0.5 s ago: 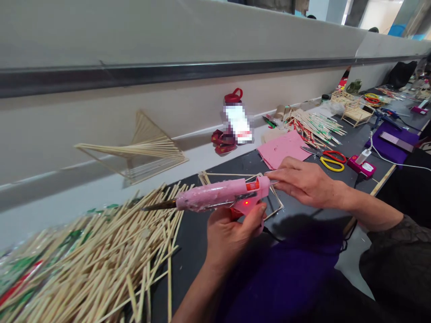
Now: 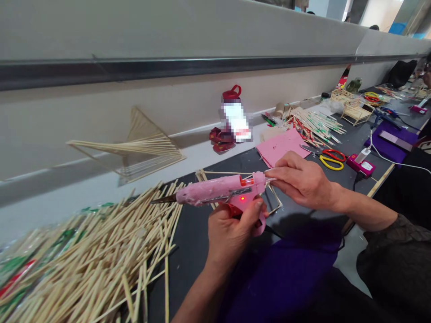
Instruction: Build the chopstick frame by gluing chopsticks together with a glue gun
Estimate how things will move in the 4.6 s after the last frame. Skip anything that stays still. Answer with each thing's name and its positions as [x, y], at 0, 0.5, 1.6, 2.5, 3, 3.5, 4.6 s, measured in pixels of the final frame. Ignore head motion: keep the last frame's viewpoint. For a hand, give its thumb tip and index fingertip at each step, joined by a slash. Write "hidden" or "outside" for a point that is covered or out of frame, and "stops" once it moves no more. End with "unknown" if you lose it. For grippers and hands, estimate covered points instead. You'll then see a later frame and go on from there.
pink hot glue gun: [228, 192] [227, 192] [225, 193] [234, 193] [237, 193] [241, 193] [269, 188]
long translucent glue stick: [303, 179] [303, 180] [303, 179] [307, 183] [314, 184] [312, 188] [320, 199]
left hand: [262, 198]/[260, 210] [260, 198]/[261, 210] [260, 197]/[263, 207] [268, 199]/[268, 213] [270, 202]/[268, 212] [269, 202]/[269, 218] [291, 203]/[290, 199]
right hand: [272, 182]/[264, 178] [272, 181]/[268, 179] [270, 178]/[270, 176] [273, 181]/[275, 192] [271, 183]/[282, 193] [272, 184]/[284, 194] [268, 241]/[268, 228]

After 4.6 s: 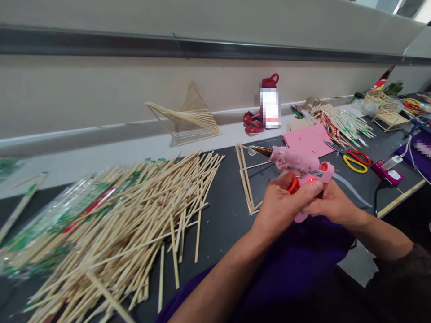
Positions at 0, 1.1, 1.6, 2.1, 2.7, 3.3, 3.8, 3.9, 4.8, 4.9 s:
pink hot glue gun: [301, 168] [283, 207] [280, 213] [286, 215] [280, 216] stops
long translucent glue stick: [350, 187] [347, 196] [347, 218] [348, 222] [345, 227] [344, 228] [343, 230] [343, 229] [344, 226] [345, 231]
left hand: [322, 184]/[318, 182] [250, 184]/[247, 180] [254, 186]/[253, 183] stops
right hand: [295, 213]/[294, 203] [290, 221]/[295, 223] [291, 218]/[284, 215] [296, 218]/[288, 216] [292, 219]/[283, 216] stops

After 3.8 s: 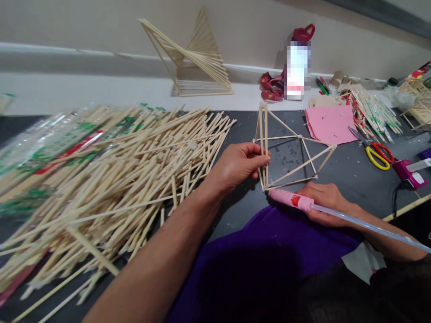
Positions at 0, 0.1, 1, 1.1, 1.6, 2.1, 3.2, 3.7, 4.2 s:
pink hot glue gun: [292, 199] [292, 199] [296, 198] [294, 198] [295, 198] [297, 195] [295, 192] [298, 191] [295, 195]
long translucent glue stick: [370, 227] [370, 226] [371, 223] [371, 229] [372, 229] [373, 217] [371, 210] [374, 216] [372, 217]

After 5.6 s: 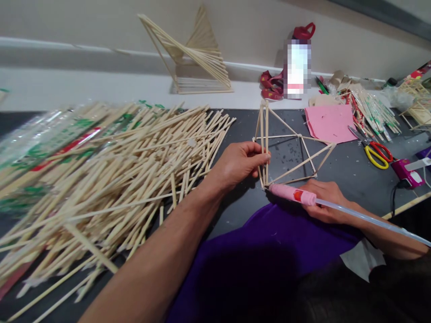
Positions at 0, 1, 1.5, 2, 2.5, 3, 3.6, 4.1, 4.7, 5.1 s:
pink hot glue gun: [294, 194] [296, 195] [294, 197] [293, 194] [299, 194] [308, 192] [306, 190] [309, 191] [309, 190] [314, 190]
long translucent glue stick: [370, 219] [371, 222] [369, 221] [370, 220] [374, 218] [380, 214] [386, 212] [391, 217] [390, 214] [396, 209]
left hand: [272, 158]/[270, 159] [272, 158]/[270, 160] [272, 158]/[270, 160] [272, 158]/[271, 160] [272, 158]/[270, 160] [271, 158]/[270, 160] [260, 138]/[256, 133] [269, 101]/[270, 105] [269, 102]/[269, 106] [266, 116]/[255, 119]
right hand: [306, 202]/[299, 199] [309, 201]/[301, 197] [308, 203]/[298, 198] [306, 201]/[297, 198] [311, 200]/[302, 197] [318, 200]/[311, 198] [316, 201]/[312, 198] [320, 203]/[317, 200] [320, 202]/[317, 199] [324, 201]/[325, 201]

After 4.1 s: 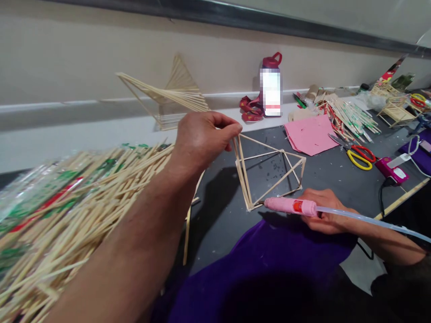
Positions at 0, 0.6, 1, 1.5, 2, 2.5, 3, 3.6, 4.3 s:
pink hot glue gun: [292, 206] [293, 204] [297, 204] [321, 155] [307, 136] [313, 182] [303, 196] [299, 202] [282, 212]
long translucent glue stick: [372, 221] [372, 218] [374, 212] [397, 165] [379, 144] [380, 190] [373, 201] [375, 207] [362, 217]
left hand: [240, 128]/[243, 131] [240, 129]/[242, 132] [239, 142]/[230, 146] [250, 154]/[246, 159] [249, 155]/[245, 160] [254, 176]/[251, 174] [255, 208]/[256, 195] [255, 212]/[257, 196] [248, 206]/[247, 204]
right hand: [305, 217]/[301, 214] [306, 216]/[302, 212] [308, 214]/[308, 215] [315, 179]/[316, 181] [301, 158]/[299, 158] [313, 197]/[316, 197] [306, 209]/[311, 210] [305, 215]/[308, 216] [289, 222]/[287, 218]

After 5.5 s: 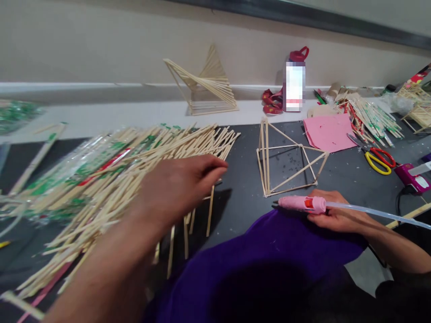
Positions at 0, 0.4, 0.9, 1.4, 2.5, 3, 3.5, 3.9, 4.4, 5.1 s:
pink hot glue gun: [303, 205] [304, 203] [305, 201] [304, 203] [299, 197] [295, 197] [341, 162] [337, 158] [321, 176] [344, 134]
long translucent glue stick: [377, 213] [377, 211] [373, 208] [371, 210] [378, 214] [377, 216] [405, 163] [402, 170] [387, 196] [379, 154]
pile of bare wooden chopsticks: [141, 193] [141, 193] [147, 185] [138, 194] [149, 188] stops
left hand: [223, 170]/[225, 168] [167, 150]/[165, 152] [206, 186]/[205, 177] [211, 203]/[215, 186] [227, 185]/[229, 183] [265, 186]/[262, 178] [261, 183]/[257, 180] [314, 214]/[309, 207] [335, 215]/[324, 226] [331, 227]/[328, 220]
right hand: [310, 216]/[311, 214] [311, 214]/[312, 212] [311, 212]/[311, 212] [310, 213]/[309, 212] [305, 209]/[300, 202] [301, 211]/[297, 205] [346, 183]/[332, 182] [346, 176]/[325, 177] [332, 203]/[315, 203] [340, 138]/[340, 141]

